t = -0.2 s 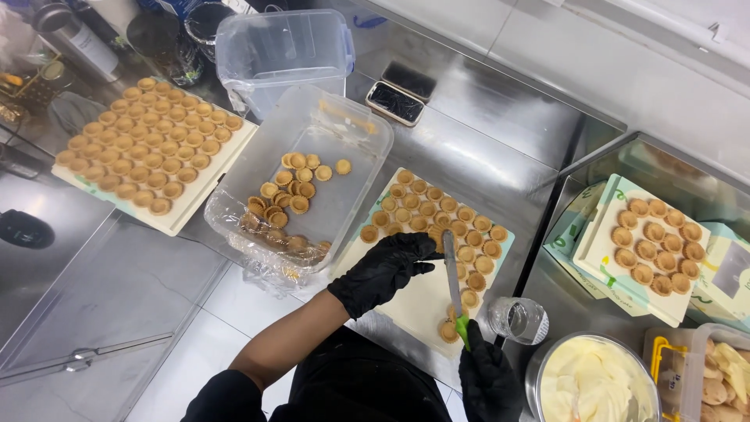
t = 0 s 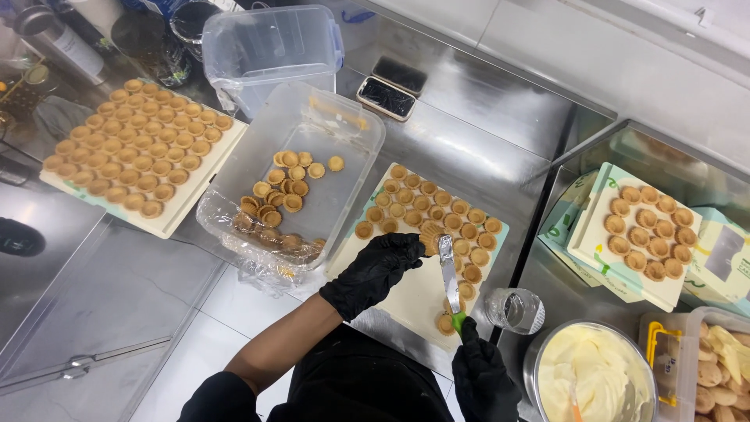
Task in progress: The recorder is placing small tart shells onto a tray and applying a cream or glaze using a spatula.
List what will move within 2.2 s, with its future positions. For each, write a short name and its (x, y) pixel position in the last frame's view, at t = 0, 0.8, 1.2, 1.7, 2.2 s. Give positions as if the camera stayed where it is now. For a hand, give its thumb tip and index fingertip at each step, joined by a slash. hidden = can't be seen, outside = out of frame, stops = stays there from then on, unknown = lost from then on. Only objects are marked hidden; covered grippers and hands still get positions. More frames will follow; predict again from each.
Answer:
green-handled metal spatula: (452, 291) (470, 316) (486, 317) (479, 318) (458, 297)
small tart shell: (429, 241) (410, 232) stops
small tart shell: (315, 170) (315, 170) (346, 174) (382, 178) (446, 254)
left hand: (415, 248)/(420, 249) (401, 249)/(405, 233) (335, 167)/(333, 153) (368, 192)/(371, 184) (430, 258)/(438, 259)
right hand: (460, 358)/(469, 328) (471, 370)/(478, 346) (492, 367)/(489, 341) (491, 366)/(481, 338) (461, 364)/(470, 330)

